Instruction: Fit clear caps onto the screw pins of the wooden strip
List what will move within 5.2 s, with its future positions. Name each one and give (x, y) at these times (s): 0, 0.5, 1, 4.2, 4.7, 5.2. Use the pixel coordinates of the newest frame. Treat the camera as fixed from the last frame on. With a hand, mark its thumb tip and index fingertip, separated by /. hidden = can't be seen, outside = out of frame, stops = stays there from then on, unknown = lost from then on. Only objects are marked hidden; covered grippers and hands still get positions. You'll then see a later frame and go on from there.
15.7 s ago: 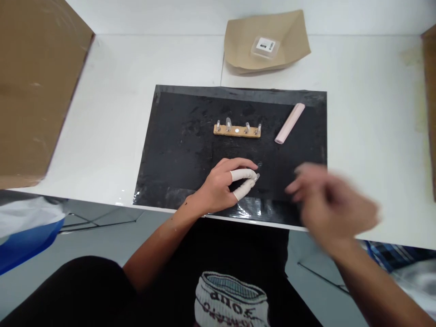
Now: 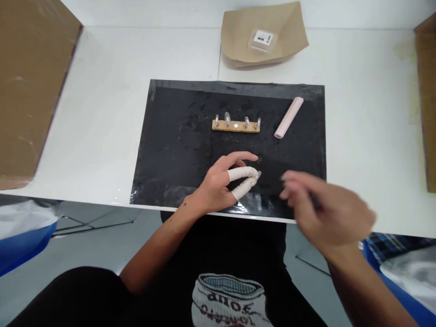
clear nail-shaped cap: (259, 174) (260, 174) (260, 174) (258, 175) (262, 160) (241, 118)
thin metal tool: (283, 178) (300, 173) (290, 172) (248, 235) (317, 176) (306, 190)
left hand: (253, 179)/(258, 176) (255, 180)/(258, 177) (255, 179)/(258, 176) (255, 179)/(259, 177) (257, 164)/(260, 164) (234, 121)/(238, 120)
right hand: (253, 231)/(242, 225) (279, 213)/(258, 213) (262, 235)/(243, 228) (263, 228)/(251, 228) (313, 181)/(315, 166) (309, 192)/(300, 188)

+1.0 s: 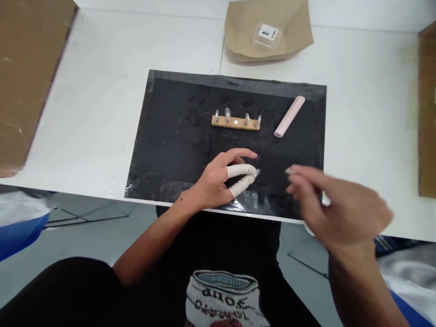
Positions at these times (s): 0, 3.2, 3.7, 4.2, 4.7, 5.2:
clear nail-shaped cap: (258, 172) (256, 173) (261, 158) (242, 114) (239, 117) (237, 119)
thin metal tool: (289, 171) (243, 232) (314, 176) (302, 189) (297, 188) (293, 188)
left hand: (253, 177)/(256, 174) (253, 176)/(256, 175) (255, 162)/(258, 161) (234, 117)/(238, 116) (233, 120)/(235, 120) (234, 121)/(234, 122)
right hand: (258, 232)/(239, 225) (258, 226)/(247, 225) (310, 181)/(313, 165) (306, 192)/(297, 188) (300, 193)/(289, 187) (298, 192)/(288, 186)

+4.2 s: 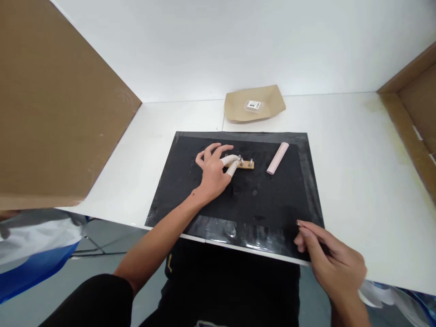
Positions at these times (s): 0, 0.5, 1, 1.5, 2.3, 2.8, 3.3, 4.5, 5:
left hand: (234, 160)/(237, 159) (233, 162)/(235, 161) (234, 162)/(235, 163) (233, 165)/(236, 152) (233, 166)/(235, 161) (235, 167)/(232, 163) (238, 169)/(235, 161) (218, 128)/(213, 119) (218, 127)/(214, 119)

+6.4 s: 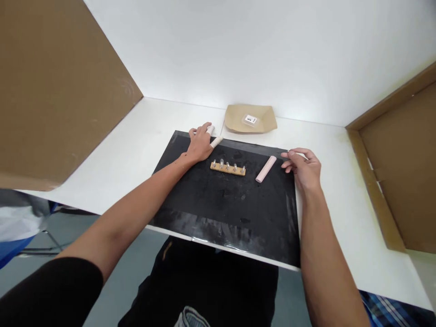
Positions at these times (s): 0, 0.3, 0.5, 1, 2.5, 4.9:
thin metal tool: (289, 153) (282, 153) (286, 155) (294, 163) hidden hidden
left hand: (219, 136)/(216, 129) (219, 135)/(216, 128) (220, 136)/(217, 128) (218, 136)/(213, 129) (219, 141)/(210, 139) (218, 137)/(217, 138)
right hand: (287, 153)/(291, 152) (279, 155)/(283, 152) (281, 156)/(285, 153) (295, 159)/(300, 157) (293, 158)/(293, 158) unknown

